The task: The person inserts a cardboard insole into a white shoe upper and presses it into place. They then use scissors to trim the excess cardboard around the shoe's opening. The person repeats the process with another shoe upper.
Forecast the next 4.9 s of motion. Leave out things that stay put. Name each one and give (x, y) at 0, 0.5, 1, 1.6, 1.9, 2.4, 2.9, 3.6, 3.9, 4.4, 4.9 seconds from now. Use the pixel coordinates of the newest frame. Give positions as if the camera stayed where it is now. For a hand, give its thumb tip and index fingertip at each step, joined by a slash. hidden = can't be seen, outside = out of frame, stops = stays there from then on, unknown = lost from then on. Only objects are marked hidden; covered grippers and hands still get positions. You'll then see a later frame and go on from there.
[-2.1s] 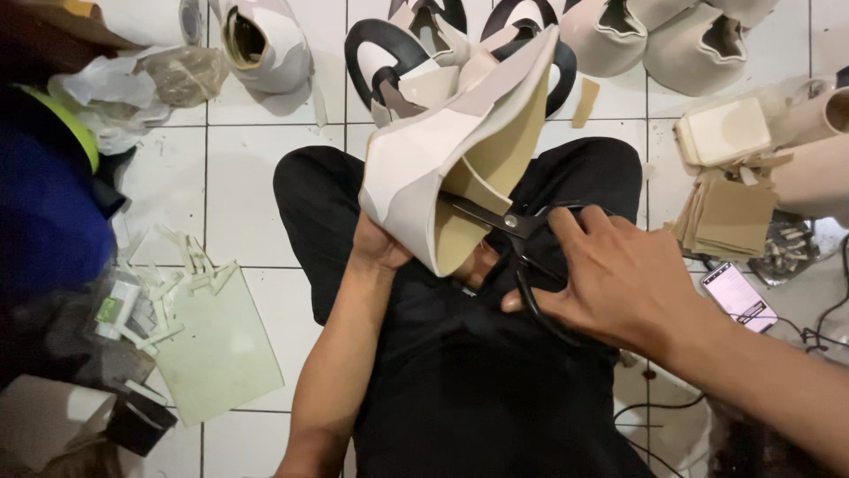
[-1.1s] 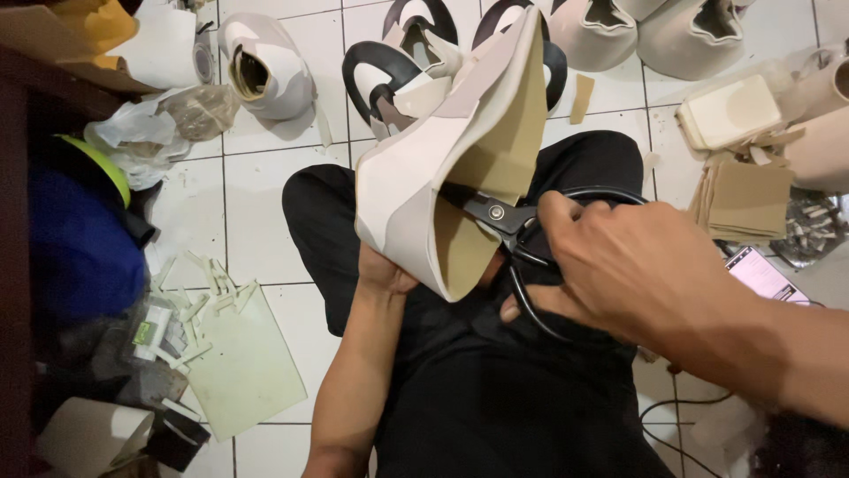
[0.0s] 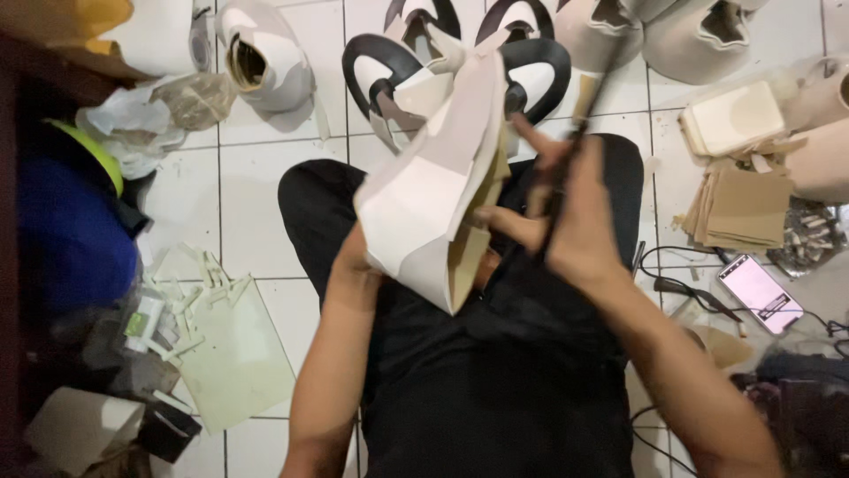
white and grey shoe upper with tan lining: (435, 186) (390, 223) (410, 240) (441, 260) (444, 249) (398, 202) (396, 230) (424, 221) (447, 221) (437, 192) (409, 169)
large black scissors: (573, 139) (552, 140) (516, 167) (481, 219) (502, 199) (512, 323) (515, 312) (495, 288) (489, 278) (495, 247) (513, 314)
left hand: (399, 206)/(411, 172) (365, 244)/(391, 202) (396, 229)/(434, 223) (422, 269)/(439, 242) (421, 266)/(435, 233) (373, 219)/(390, 204) (375, 235)/(394, 227) (401, 227)/(423, 211) (413, 235)/(437, 211) (408, 220)/(430, 190) (383, 196)/(394, 185)
right hand: (483, 225)/(540, 166) (494, 228)/(565, 178) (450, 228)/(489, 208) (485, 249)/(506, 217) (487, 241)/(519, 216) (537, 356)/(500, 345) (567, 311)/(513, 388) (565, 274)/(523, 372) (559, 249)/(492, 354) (547, 243)/(535, 327) (549, 331)/(557, 365)

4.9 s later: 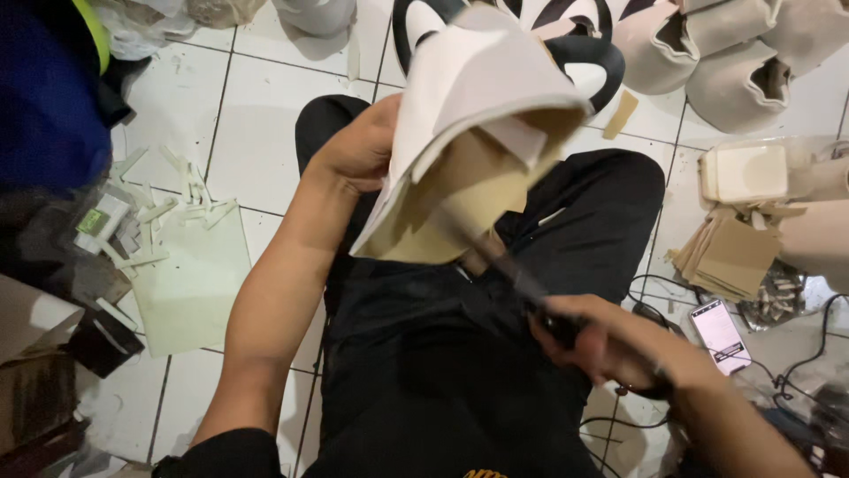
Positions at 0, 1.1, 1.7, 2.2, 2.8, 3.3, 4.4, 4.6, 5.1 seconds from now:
white and grey shoe upper with tan lining: (471, 133) (446, 194) (510, 225) (447, 222) (470, 260) (477, 267) (475, 248) (488, 252) (490, 238)
large black scissors: (544, 305) (602, 165) (681, 191) (534, 327) (539, 312) (553, 315) (673, 268) (671, 219) (630, 190)
left hand: (437, 154)/(449, 145) (453, 211)/(481, 212) (439, 200)/(471, 181) (419, 187)/(433, 148) (473, 236)/(472, 201) (476, 248)/(478, 211) (451, 230)/(478, 189) (439, 221)/(478, 218) (462, 213)/(469, 193)
right hand: (585, 329)/(573, 364) (509, 202)/(549, 203) (583, 204)/(612, 205) (534, 375)/(533, 338) (539, 365)/(491, 291) (562, 376)/(495, 298) (579, 301)/(603, 265) (560, 244)/(619, 225) (567, 224)/(582, 210)

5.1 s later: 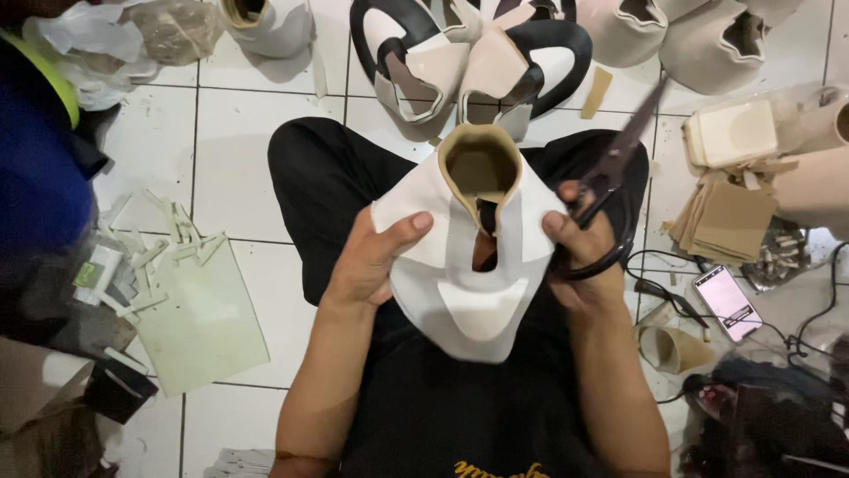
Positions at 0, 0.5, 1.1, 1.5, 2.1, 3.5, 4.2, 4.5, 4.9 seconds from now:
white and grey shoe upper with tan lining: (471, 246) (475, 253) (504, 235) (506, 228) (487, 251) (468, 245) (454, 233) (443, 245) (419, 225)
large black scissors: (606, 177) (614, 182) (619, 206) (608, 214) (576, 191) (552, 210) stops
left hand: (437, 226)/(442, 203) (439, 226)/(441, 203) (504, 259)/(488, 234) (499, 264)/(480, 234) (426, 199)/(453, 192) (441, 219)/(456, 203) (438, 237)/(451, 197) (407, 212)/(446, 187) (392, 304)/(450, 259)
right hand: (546, 221)/(561, 203) (550, 229)/(572, 213) (536, 239)/(558, 200) (536, 243)/(561, 196) (569, 213)/(538, 211) (500, 246)/(516, 232) (518, 233)/(516, 233) (511, 261)/(510, 249) (562, 233)/(510, 254)

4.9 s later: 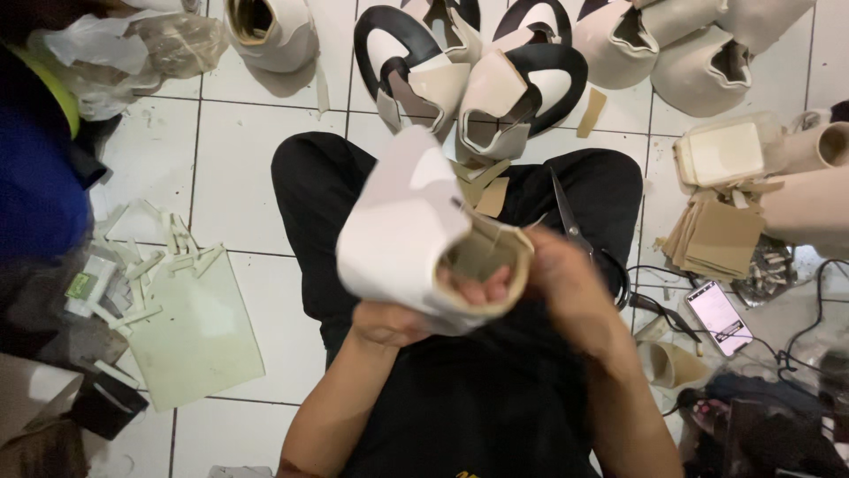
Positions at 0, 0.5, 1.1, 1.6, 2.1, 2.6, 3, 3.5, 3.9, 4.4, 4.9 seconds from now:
white and grey shoe upper with tan lining: (424, 239) (472, 251) (476, 229) (467, 217) (472, 204) (484, 196) (477, 199) (489, 191) (490, 163) (366, 56) outside
left hand: (398, 316)/(455, 272) (396, 309)/(427, 267) (442, 318)/(456, 233) (436, 253)/(448, 212) (402, 197)/(431, 185) (428, 208)/(451, 186) (441, 221)/(458, 187) (422, 194)/(456, 184) (415, 191)/(385, 157) (313, 76)/(325, 19) outside
right hand: (565, 248)/(512, 267) (529, 270)/(498, 232) (529, 332)/(509, 267) (548, 255)/(522, 237) (542, 203)/(515, 191) (568, 197)/(528, 175) (547, 200)/(516, 180) (543, 200)/(515, 184) (548, 194)/(520, 177) (556, 188)/(517, 181) (598, 171)/(572, 173)

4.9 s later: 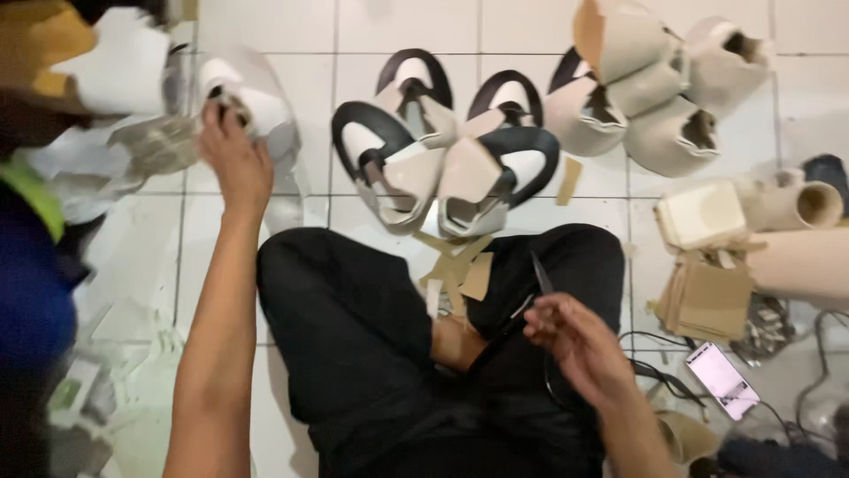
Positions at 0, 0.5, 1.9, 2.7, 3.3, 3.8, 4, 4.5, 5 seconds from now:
white and grey shoe upper with tan lining: (249, 104) (231, 166) stops
white and grey shoe upper with tan lining: (621, 37) (591, 64) (475, 473) outside outside outside outside outside outside
left hand: (266, 151)/(241, 120) (316, 260)/(319, 249) (455, 380)/(469, 360) (455, 434)/(466, 396) (447, 445)/(449, 389) outside/(460, 414) (477, 470)/(478, 449) (431, 429)/(450, 395) (413, 419)/(457, 402)
right hand: (564, 310)/(539, 310) (596, 83)/(635, 58) (529, 376)/(524, 369) (474, 409)/(486, 412) (467, 442)/(488, 423) (493, 392)/(499, 387) (530, 356)/(496, 354) (470, 422)/(492, 434) (470, 401)/(474, 411)

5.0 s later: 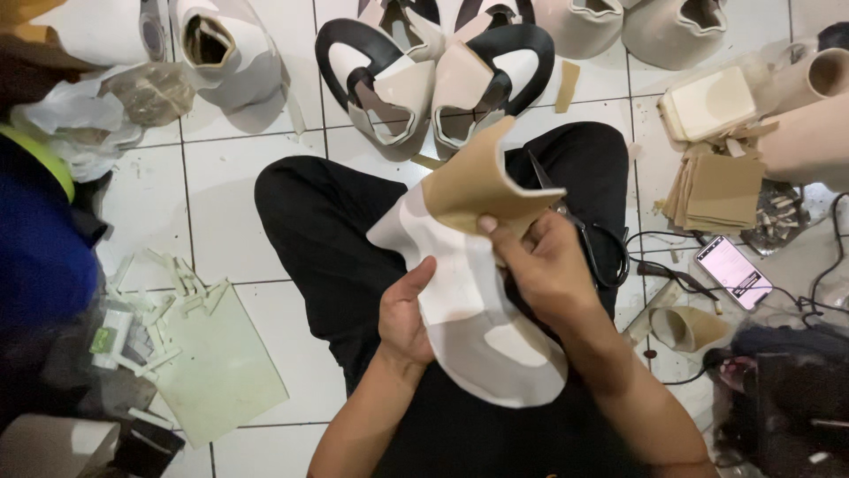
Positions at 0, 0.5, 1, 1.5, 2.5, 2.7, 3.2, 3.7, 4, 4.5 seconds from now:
white and grey shoe upper with tan lining: (471, 259) (450, 230) (466, 229) (471, 230) (474, 218) (457, 216) (445, 242) (434, 241) (440, 242) (432, 253)
left hand: (431, 264)/(473, 248) (423, 272)/(464, 245) (436, 249)/(463, 216) (434, 251)/(448, 211) (459, 303)/(476, 270) (464, 284)/(477, 275) (422, 252)/(438, 227) (422, 258)/(447, 230) (421, 261)/(455, 236) (428, 278)/(460, 249)
right hand: (486, 226)/(490, 237) (509, 214)/(558, 165) (489, 260)/(500, 233) (500, 245)/(506, 234) (579, 223)/(547, 207) (494, 275)/(509, 199) (462, 258)/(477, 226) (479, 232)/(507, 227) (473, 246)/(486, 227) (482, 239)/(490, 226)

